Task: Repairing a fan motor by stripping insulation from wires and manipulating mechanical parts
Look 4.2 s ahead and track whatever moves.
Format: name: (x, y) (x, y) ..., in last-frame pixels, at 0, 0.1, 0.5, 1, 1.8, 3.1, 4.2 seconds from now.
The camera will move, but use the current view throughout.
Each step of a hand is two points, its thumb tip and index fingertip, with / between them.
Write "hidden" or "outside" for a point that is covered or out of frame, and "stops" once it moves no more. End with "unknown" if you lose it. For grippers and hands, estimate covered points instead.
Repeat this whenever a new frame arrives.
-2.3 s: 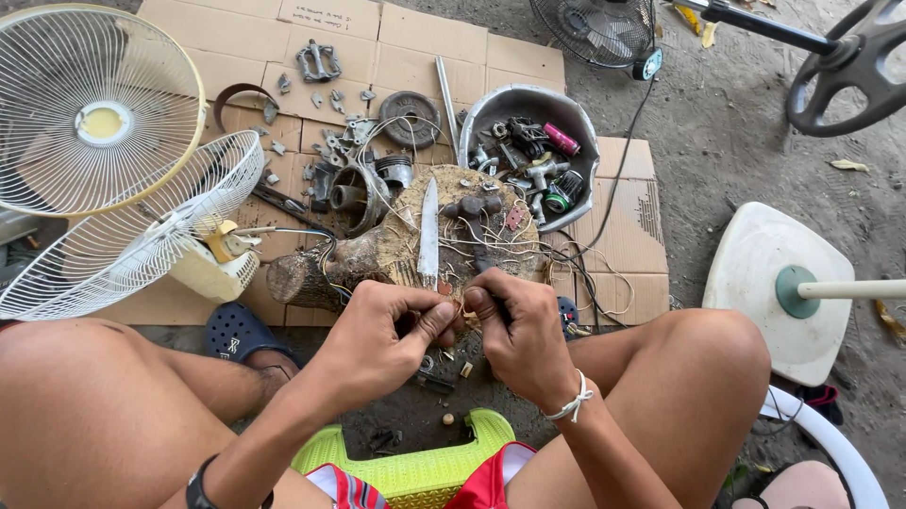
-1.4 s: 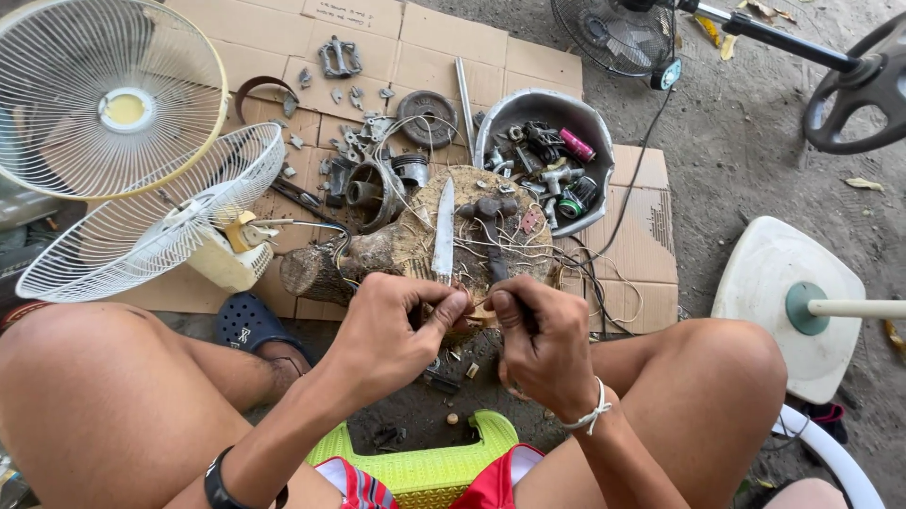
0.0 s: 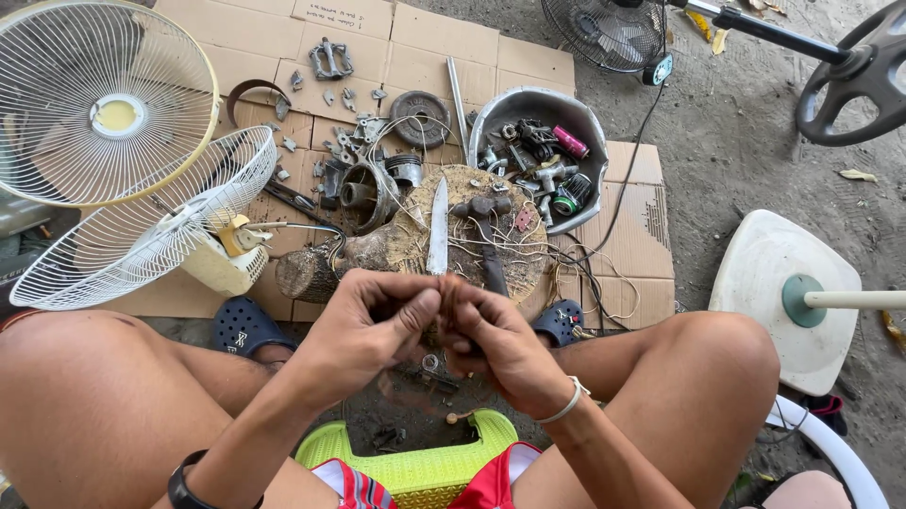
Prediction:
copper wire bundle: (447, 290) (436, 266) (370, 210) (332, 204) (360, 220) (443, 340) (449, 342)
left hand: (440, 295)/(464, 299) (427, 259)/(457, 262) (373, 232)/(377, 199) (319, 211)/(336, 197) (359, 228)/(376, 215) (427, 346)/(441, 368) (426, 356)/(451, 368)
right hand: (462, 298)/(447, 315) (450, 298)/(438, 325) (461, 290)/(454, 323) (411, 333)/(412, 369) (467, 327)/(467, 353) (472, 318)/(474, 317) (491, 309)/(483, 316)

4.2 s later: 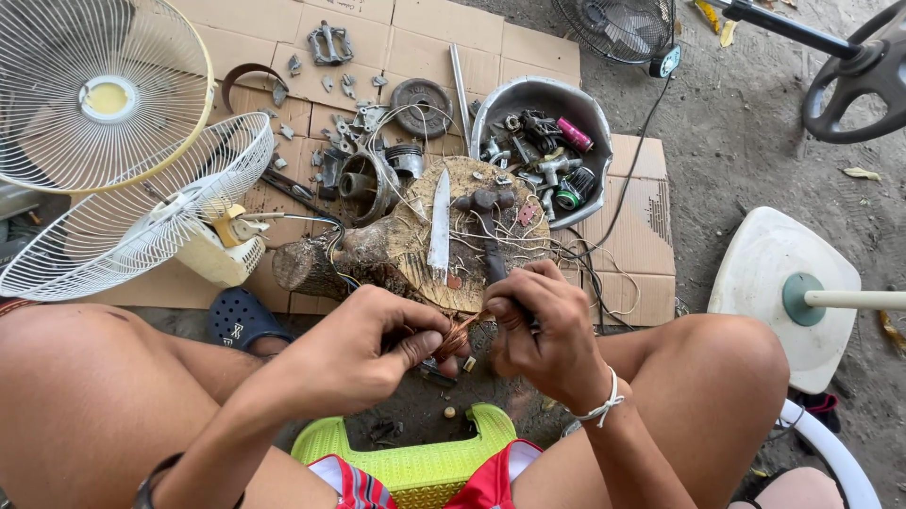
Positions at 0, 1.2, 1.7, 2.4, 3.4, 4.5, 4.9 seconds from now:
copper wire bundle: (453, 336) (426, 294) (470, 312) (438, 271) (442, 290) (447, 329) (457, 298)
left hand: (430, 350)/(455, 363) (420, 306)/(443, 296) (442, 331)/(467, 316) (426, 283)/(451, 265) (442, 301)/(446, 319) (447, 337)/(450, 350) (448, 297)/(447, 327)
right hand: (496, 304)/(488, 311) (458, 317)/(464, 342) (488, 321)/(495, 333) (439, 332)/(444, 337) (519, 280)/(514, 304) (450, 348)/(442, 305) (444, 330)/(444, 270)

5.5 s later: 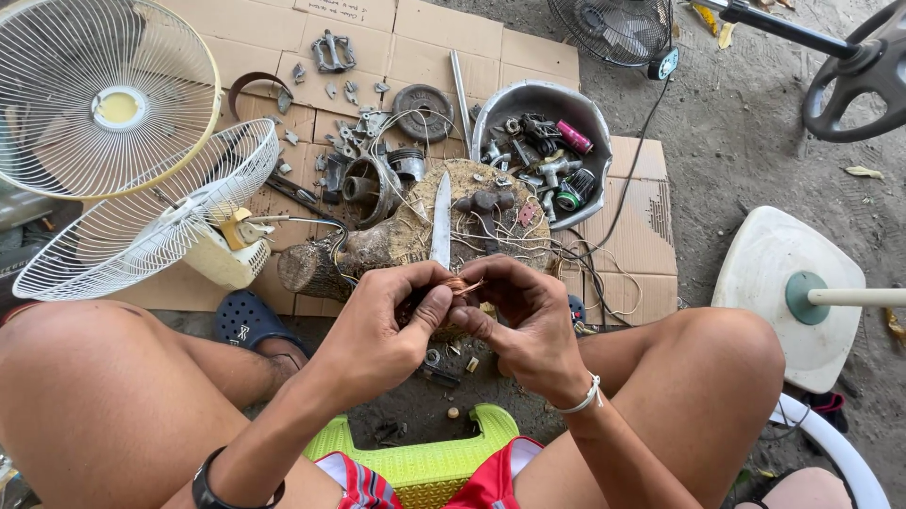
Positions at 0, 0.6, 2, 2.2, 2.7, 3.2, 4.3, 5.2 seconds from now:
copper wire bundle: (456, 288) (455, 287) (463, 309) (468, 307) (472, 309) (459, 307) (453, 344) (418, 311)
left hand: (449, 291)/(458, 323) (443, 288)/(464, 307) (461, 336)/(467, 316) (469, 330)/(472, 311) (447, 327)/(461, 314) (437, 325)/(456, 297) (420, 360)/(438, 354) (420, 275)/(418, 307)
right hand: (451, 316)/(458, 286) (445, 317)/(460, 284) (472, 339)/(453, 293) (466, 337)/(465, 299) (461, 342)/(470, 300) (466, 324)/(463, 289) (452, 358)/(463, 331) (408, 325)/(426, 300)

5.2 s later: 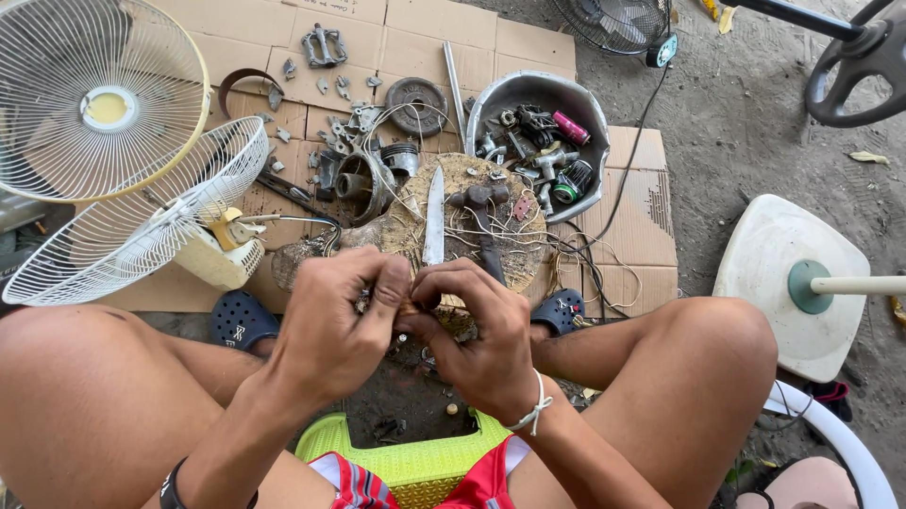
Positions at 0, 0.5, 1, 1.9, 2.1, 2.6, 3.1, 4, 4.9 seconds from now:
copper wire bundle: (409, 307) (442, 300) (420, 310) (515, 289) (526, 285) (525, 277) (475, 287) (454, 285) (439, 269)
left hand: (410, 270)/(409, 302) (444, 324)/(448, 301) (430, 271)/(426, 307) (371, 279)/(410, 286) (367, 277)/(398, 275) (439, 311)/(446, 256) (453, 294)/(456, 276) (446, 287)/(452, 277) (438, 266)/(438, 259)
right hand: (399, 321)/(417, 295) (434, 313)/(446, 287) (410, 325)/(420, 304) (478, 305)/(473, 279) (489, 298)/(486, 271) (484, 291)/(488, 250) (445, 319)/(464, 236) (430, 329)/(439, 240) (468, 289)/(452, 301)

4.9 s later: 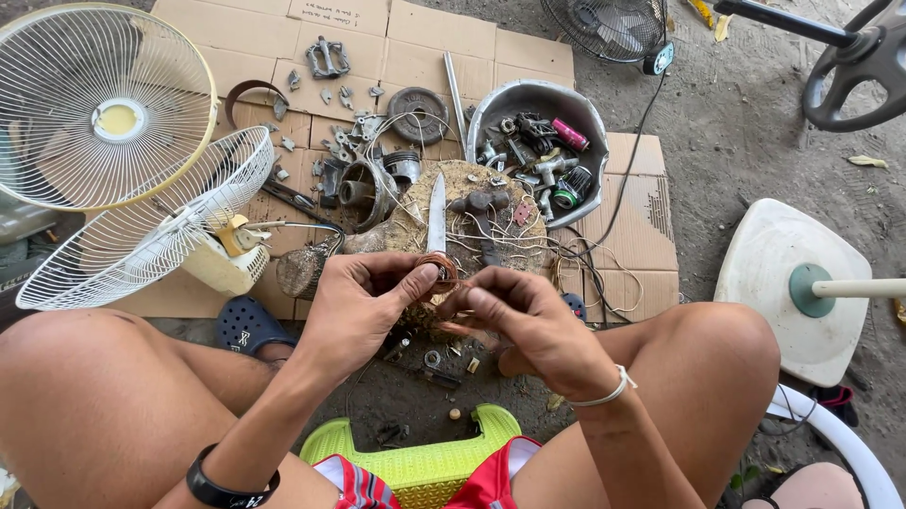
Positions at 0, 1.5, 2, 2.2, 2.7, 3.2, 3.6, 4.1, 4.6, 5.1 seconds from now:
copper wire bundle: (437, 271) (458, 313) (457, 288) (437, 270) (455, 303) (464, 324) (464, 291) (468, 298) (460, 291) (464, 271)
left hand: (437, 268)/(437, 262) (447, 314)/(461, 292) (443, 275)/(450, 273) (422, 273)/(428, 255) (444, 311)/(454, 285) (454, 317)/(467, 308) (445, 294)/(451, 280) (462, 292)/(462, 283) (459, 292)/(460, 292) (458, 281)/(457, 256)
right hand: (466, 291)/(451, 302) (498, 306)/(479, 291) (455, 298)/(447, 313) (428, 333)/(421, 320) (484, 302)/(474, 292) (476, 302)/(464, 301) (468, 304)/(460, 280) (477, 299)/(467, 278) (466, 296)/(454, 290) (478, 271)/(469, 267)

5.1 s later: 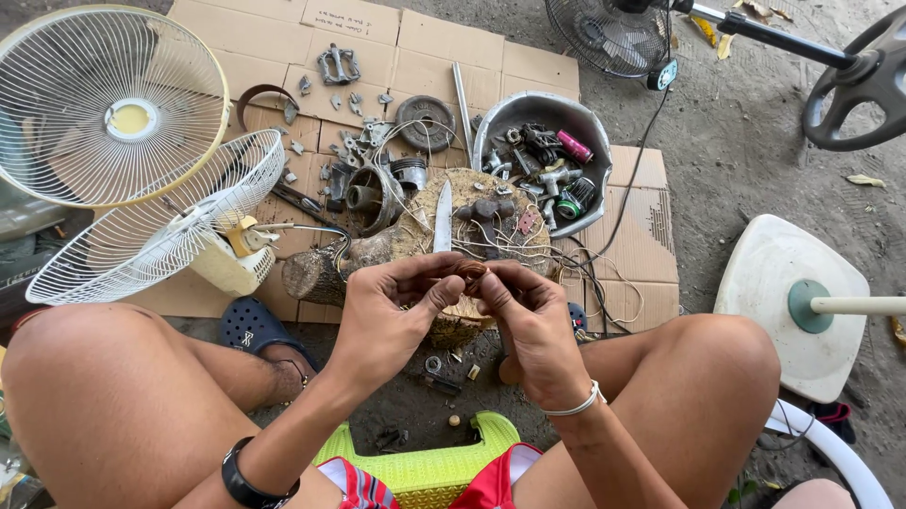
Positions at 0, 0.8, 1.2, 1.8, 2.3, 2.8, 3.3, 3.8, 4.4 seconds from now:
copper wire bundle: (471, 274) (487, 269) (465, 278) (502, 263) (480, 283) (475, 296) (356, 202) (151, 111) hidden
left hand: (466, 283)/(465, 259) (429, 258)/(432, 238) (462, 302)/(450, 255) (445, 292)/(425, 238) (473, 314)/(469, 292) (461, 318)/(461, 298) (327, 215)/(328, 208) (105, 140)/(82, 158) (124, 176)/(129, 169)
right hand: (485, 275)/(476, 271) (480, 279)/(494, 257) (463, 305)/(475, 277) (505, 283)/(515, 260) (494, 301)/(495, 282) (480, 310)/(483, 299) (483, 302)/(481, 274) (506, 294)/(499, 276) (502, 304)/(499, 287)

